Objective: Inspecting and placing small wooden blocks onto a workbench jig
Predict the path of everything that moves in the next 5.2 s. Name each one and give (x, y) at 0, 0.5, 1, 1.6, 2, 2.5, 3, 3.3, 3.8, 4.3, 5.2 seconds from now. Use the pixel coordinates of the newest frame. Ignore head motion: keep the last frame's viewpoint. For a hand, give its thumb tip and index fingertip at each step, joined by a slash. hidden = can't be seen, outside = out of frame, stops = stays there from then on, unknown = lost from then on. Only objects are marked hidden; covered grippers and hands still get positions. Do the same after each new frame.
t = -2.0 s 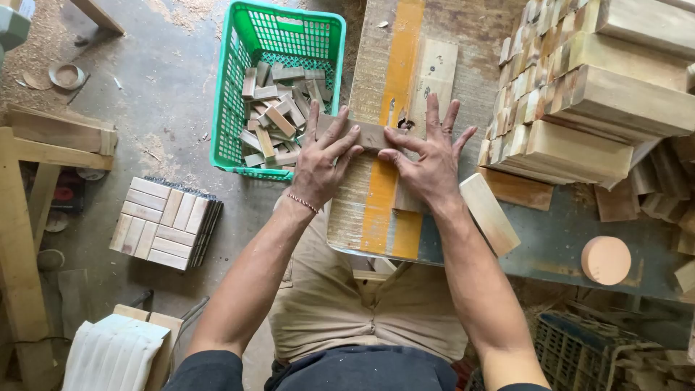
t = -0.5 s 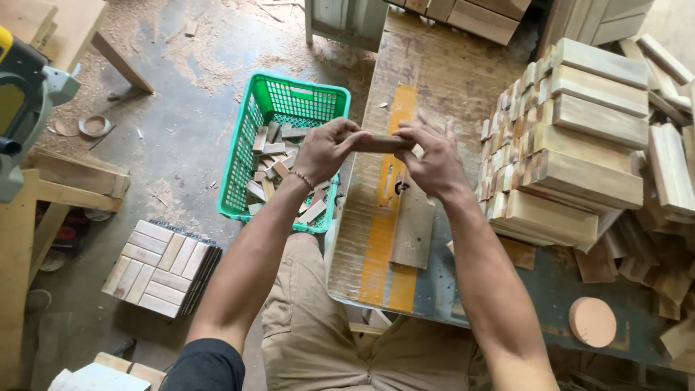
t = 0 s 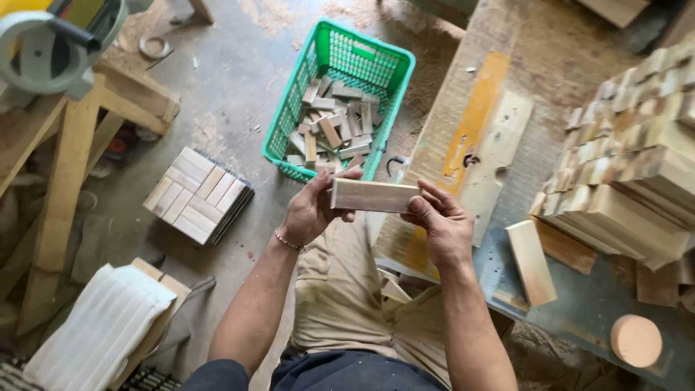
gray-brown wooden block: (376, 197) (341, 137) (337, 128) (332, 117) stops
pale wooden block: (531, 263) (531, 263) (538, 244) (521, 250) (424, 188) (425, 179) (435, 139) (442, 129) (454, 103) (453, 91) (410, 195)
left hand: (323, 168)/(358, 168) (305, 150)/(309, 144) (433, 211)/(431, 192) (514, 257)/(519, 210) (412, 197)/(405, 165) (420, 183)/(424, 171) (432, 146)/(436, 132) (435, 134)/(440, 124) (443, 105)/(447, 99) (442, 99)/(441, 91) (406, 189)/(402, 157)
right hand: (415, 200)/(423, 183) (396, 181)/(404, 164) (535, 274)/(550, 266) (545, 285)/(592, 270) (443, 212)/(464, 186) (439, 195)/(453, 170) (453, 152)/(467, 131) (453, 142)/(470, 123) (461, 114)/(479, 96) (496, 93)/(514, 73) (425, 217)/(439, 189)

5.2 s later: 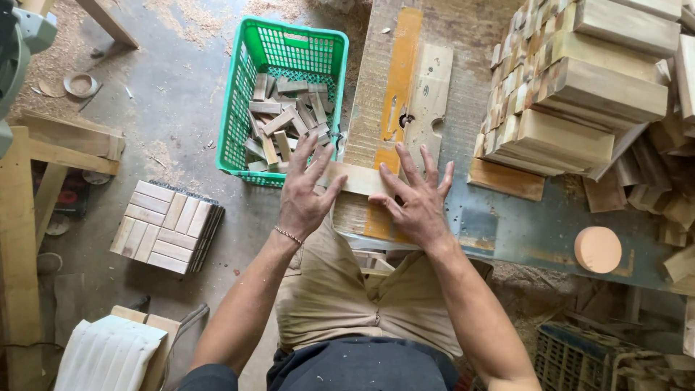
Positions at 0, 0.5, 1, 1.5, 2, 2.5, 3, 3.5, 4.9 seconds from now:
pale wooden block: (356, 179) (373, 154) (379, 127) (382, 109) (389, 78) (383, 173) (383, 183) (384, 164) (280, 113)
left hand: (345, 174)/(334, 143) (371, 151)/(365, 128) (373, 121)/(368, 101) (374, 100)/(371, 82) (378, 67)/(380, 60) (368, 153)/(365, 164) (371, 192)/(371, 177) (347, 168)/(352, 154) (383, 188)/(380, 168)
right hand: (372, 197)/(381, 167) (380, 155)/(395, 113) (387, 123)/(394, 98) (388, 100)/(396, 78) (388, 85)/(401, 44) (410, 175)/(413, 163) (416, 181)/(420, 183) (402, 176)/(418, 140) (496, 217)/(518, 199)

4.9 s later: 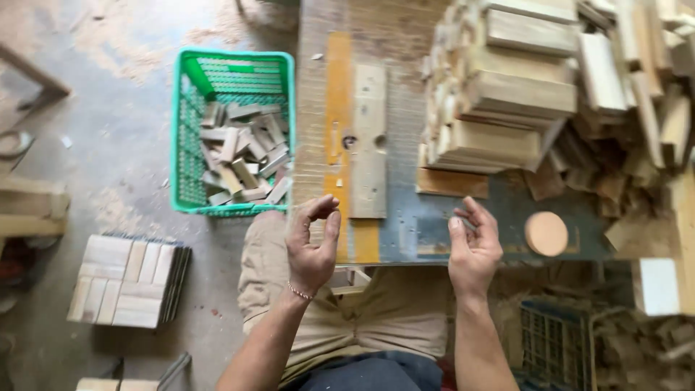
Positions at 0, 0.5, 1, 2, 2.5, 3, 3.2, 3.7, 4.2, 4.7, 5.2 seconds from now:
reddish-brown wooden block: (453, 182) (456, 183) (336, 205) (336, 187) (333, 138) (337, 122) (340, 111) (345, 135) (344, 196) (335, 199) (225, 122)
left hand: (338, 214)/(331, 195) (439, 211)/(433, 173) (362, 217)/(337, 182) (325, 193)/(325, 174) (325, 141)/(327, 124) (325, 123)/(326, 109) (326, 116)/(327, 100) (310, 122)/(316, 128) (284, 218)/(294, 193) (258, 233)/(277, 206) (192, 155)/(179, 159)
right hand: (453, 221)/(470, 200) (470, 213)/(507, 192) (329, 250)/(335, 224) (341, 194)/(342, 166) (336, 141)/(345, 118) (334, 126)/(345, 103) (334, 119)/(345, 93) (362, 144)/(356, 120) (386, 194)/(387, 185) (370, 203)/(371, 186) (260, 139)/(263, 104)

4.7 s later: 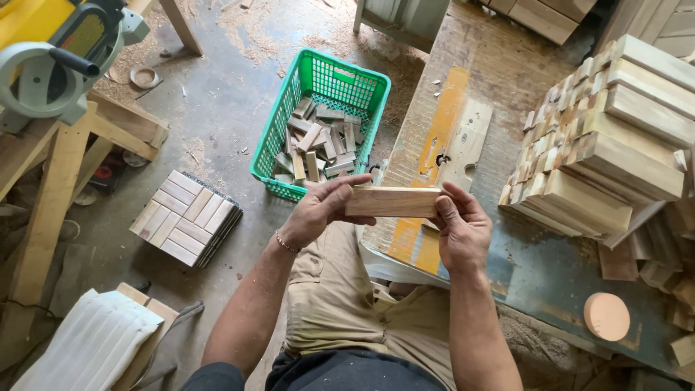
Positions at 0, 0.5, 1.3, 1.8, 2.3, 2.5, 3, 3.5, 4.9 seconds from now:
reddish-brown wooden block: (392, 202) (316, 106) (304, 131) stops
tan wooden block: (587, 204) (587, 204) (575, 185) (485, 222) (411, 195) (407, 193) (403, 185) (414, 145) (390, 172)
left hand: (349, 187)/(369, 173) (304, 113)/(286, 115) (589, 221)/(583, 162) (551, 259)/(562, 217) (414, 203)/(423, 191) (414, 215)/(426, 179) (402, 182)/(405, 168) (410, 141)/(415, 132) (406, 175)/(386, 158)
right hand: (445, 201)/(450, 187) (381, 110)/(392, 83) (646, 222)/(689, 215) (500, 244)/(499, 235) (419, 210)/(428, 176) (422, 206)/(429, 177) (423, 190)/(429, 179) (428, 152)/(441, 139) (403, 195)/(420, 168)

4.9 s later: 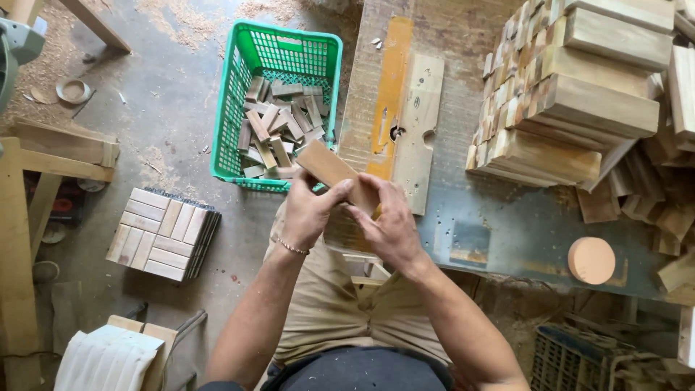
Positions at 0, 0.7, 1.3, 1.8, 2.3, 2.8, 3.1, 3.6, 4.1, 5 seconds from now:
tan wooden block: (338, 177) (353, 179) (364, 105) (364, 115) (317, 168) (299, 161) (289, 158) stops
golden-streaked wooden block: (554, 156) (554, 156) (554, 156) (554, 156) (554, 156) (554, 156) (554, 156) (533, 175) (402, 193) (349, 168)
left hand: (348, 185)/(326, 166) (346, 186)/(347, 169) (358, 109)/(358, 93) (344, 98)/(343, 99) (265, 186)/(271, 165) (285, 172)/(262, 155) (455, 196)/(462, 183) (527, 203)/(528, 153) (379, 217)/(362, 185) (344, 176)/(345, 157)
right hand: (348, 209)/(361, 175) (367, 191)/(374, 164) (373, 115)/(385, 92) (382, 122)/(374, 98) (333, 162)/(337, 146) (429, 208)/(434, 191) (589, 225)/(606, 215) (577, 223)/(610, 207) (441, 229)/(462, 208) (367, 183)/(375, 152)

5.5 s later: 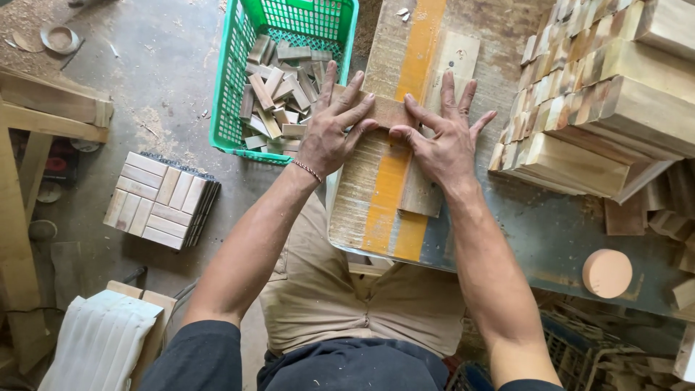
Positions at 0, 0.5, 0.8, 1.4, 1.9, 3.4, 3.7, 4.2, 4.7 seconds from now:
golden-streaked wooden block: (376, 109) (376, 97) (386, 79) (398, 90) (393, 205) (368, 157) (378, 117) (381, 100) (389, 64)
left hand: (375, 122)/(375, 99) (376, 108)/(376, 85) (380, 88)/(381, 66) (383, 89)/(384, 96) (389, 252)/(395, 242) (362, 171)/(369, 153) (370, 130)/(381, 115) (373, 112)/(383, 95) (379, 77)/(386, 58)
right hand: (393, 130)/(408, 100) (396, 116)/(410, 88) (397, 97)/(414, 69) (421, 111)/(428, 75) (442, 203)/(452, 178) (389, 180)/(397, 147) (396, 136)/(408, 111) (397, 118)/(411, 92) (401, 78)/(415, 60)

